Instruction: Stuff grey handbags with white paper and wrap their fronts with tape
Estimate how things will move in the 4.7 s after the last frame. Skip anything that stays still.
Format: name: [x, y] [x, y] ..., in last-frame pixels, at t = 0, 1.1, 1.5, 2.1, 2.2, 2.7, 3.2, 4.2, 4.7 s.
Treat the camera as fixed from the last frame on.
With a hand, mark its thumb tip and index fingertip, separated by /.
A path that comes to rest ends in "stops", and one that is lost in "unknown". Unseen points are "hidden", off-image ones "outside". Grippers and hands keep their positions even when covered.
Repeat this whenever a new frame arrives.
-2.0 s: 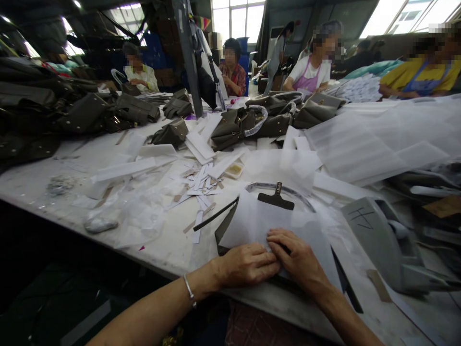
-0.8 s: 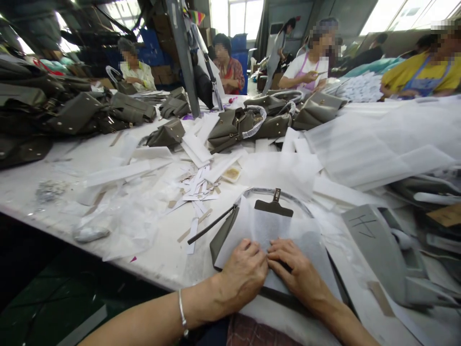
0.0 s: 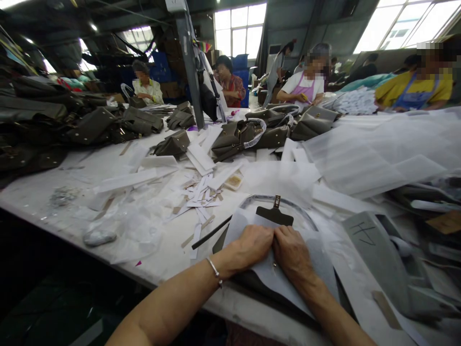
thin translucent white sheet: [277, 271] [280, 218] [278, 214] [268, 231] [267, 235] [264, 246] [282, 247] [240, 245] [239, 237]
left hand: [267, 239]/[267, 243] [264, 226]/[260, 234] [265, 225]/[259, 234] [263, 224]/[257, 231] [263, 225]/[256, 229] [247, 220]/[255, 217] [270, 280]/[279, 282] [270, 307]/[271, 287] [273, 286]/[277, 269]
right hand: [275, 236]/[273, 242] [274, 232]/[280, 244] [282, 235]/[290, 249] [282, 229]/[293, 222] [281, 228]/[295, 211] [272, 251]/[278, 252] [269, 255]/[275, 253] [268, 270]/[270, 279] [277, 258]/[277, 251]

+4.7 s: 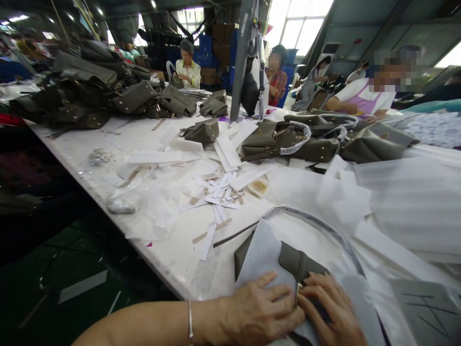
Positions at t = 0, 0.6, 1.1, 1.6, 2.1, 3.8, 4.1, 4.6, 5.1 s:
grey handbag: [299, 283] [302, 276] [309, 300] [308, 287] [308, 287] [299, 274] [304, 280] [306, 288] [307, 287]
thin translucent white sheet: [277, 271] [265, 238] stops
white rectangular foam pad: [250, 176] [252, 174] [317, 275] [309, 301] [293, 299] [284, 288] [286, 289] [288, 286] [294, 285]
left hand: [294, 332]/[301, 313] [248, 186]/[251, 178] [269, 235]/[297, 238] [285, 295]/[309, 295] [285, 304]/[306, 298] [292, 317]/[314, 313] [289, 312]/[326, 324] [300, 327]/[323, 322] [300, 319]/[319, 320]
right hand: [302, 297]/[302, 288] [284, 298]/[287, 262] [290, 301]/[302, 261] [343, 343]/[350, 266] [323, 318]/[309, 299] outside unknown

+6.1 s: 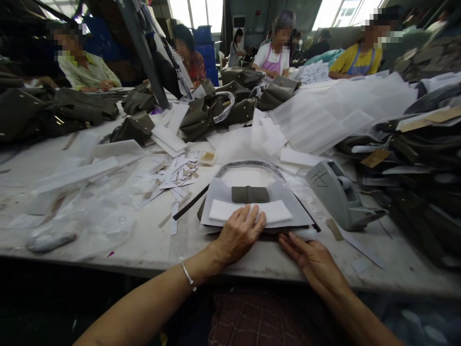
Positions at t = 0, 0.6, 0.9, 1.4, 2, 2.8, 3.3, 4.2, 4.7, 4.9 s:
grey handbag: [251, 206] [248, 205] [248, 207] [247, 204] [244, 208] [242, 202] [246, 207] stops
white rectangular foam pad: [251, 212] [251, 213] [247, 214] [245, 213] [239, 212] [237, 210] [247, 216] [236, 210] [240, 211] [241, 212]
clear plastic wrapping strip: hidden hidden hidden hidden hidden hidden hidden [300, 190] [316, 228] [297, 228]
right hand: [291, 233]/[291, 232] [309, 232]/[319, 226] [276, 232]/[268, 215] [277, 231]/[267, 213] [272, 231]/[260, 222] [204, 162]/[205, 157] [212, 158]/[209, 155] [311, 197]/[308, 202] [343, 239]/[349, 244] unknown

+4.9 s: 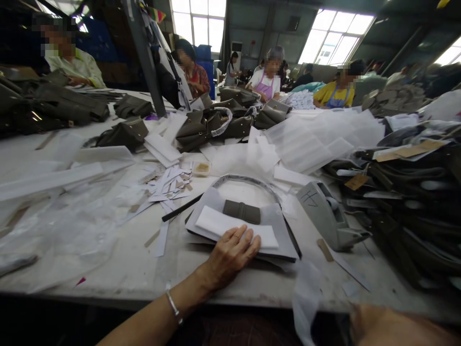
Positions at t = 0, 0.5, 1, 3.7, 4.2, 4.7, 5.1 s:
grey handbag: [240, 224] [240, 221] [241, 223] [234, 209] [238, 218] stops
thin translucent white sheet: [213, 202] [213, 202] [213, 202] [263, 200] [212, 198] stops
white rectangular foam pad: [237, 230] [238, 225] [239, 229] [216, 212] [236, 225] stops
clear plastic wrapping strip: [298, 253] [262, 251] [260, 231] [242, 203] [269, 255] [280, 268] [264, 223]
left hand: [253, 249]/[259, 239] [253, 249]/[256, 243] [250, 248]/[258, 234] [221, 225]/[237, 210] [256, 247]/[270, 236] [256, 248]/[269, 236] [252, 246]/[258, 235]

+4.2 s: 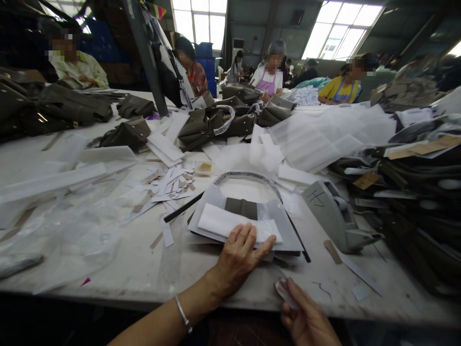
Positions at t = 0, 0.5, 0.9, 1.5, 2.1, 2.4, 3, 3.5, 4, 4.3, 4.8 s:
clear plastic wrapping strip: [274, 258] [286, 271] [268, 225] [271, 226] [274, 228] [272, 229] [275, 237] [271, 242] [274, 244] [282, 256] [282, 266]
left hand: [260, 249]/[275, 238] [261, 250]/[275, 238] [256, 248]/[263, 237] [254, 248]/[263, 234] [260, 251]/[269, 239] [267, 252]/[271, 241] [270, 255]/[278, 243] [258, 248]/[275, 241] [261, 252]/[279, 245] [265, 256]/[282, 245] [270, 258]/[281, 245]
right hand: [286, 281]/[281, 282] [305, 291]/[308, 309] [273, 253]/[262, 235] [281, 235]/[283, 240] [285, 243]/[283, 245] [286, 241]/[284, 241] [272, 228]/[270, 229] [262, 204]/[258, 203] [271, 211]/[269, 210] [298, 313]/[286, 286] [301, 301]/[288, 294]

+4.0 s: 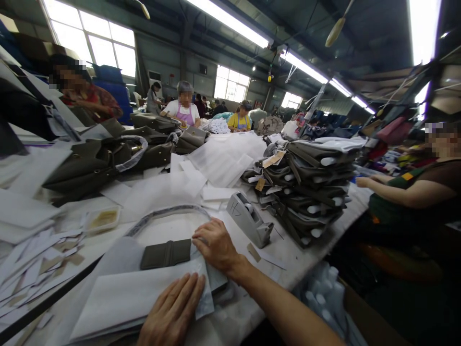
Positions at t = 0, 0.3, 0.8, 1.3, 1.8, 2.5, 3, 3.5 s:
white rectangular foam pad: [143, 298] [140, 300] [157, 291] stops
clear plastic wrapping strip: [202, 284] [208, 294] [211, 307] [210, 330] outside [215, 331] [199, 282] [206, 275]
left hand: [186, 307]/[205, 283] [189, 309]/[207, 281] [198, 306]/[208, 281] [200, 303]/[209, 280] [200, 302]/[208, 280] [202, 303]/[206, 288] [214, 310]/[204, 297] [201, 290]/[201, 296]
right hand: [195, 245]/[194, 244] outside/[216, 331] [234, 335]/[221, 339] outside outside [222, 345]/outside [205, 282]/[200, 292] [199, 265]/[202, 269]

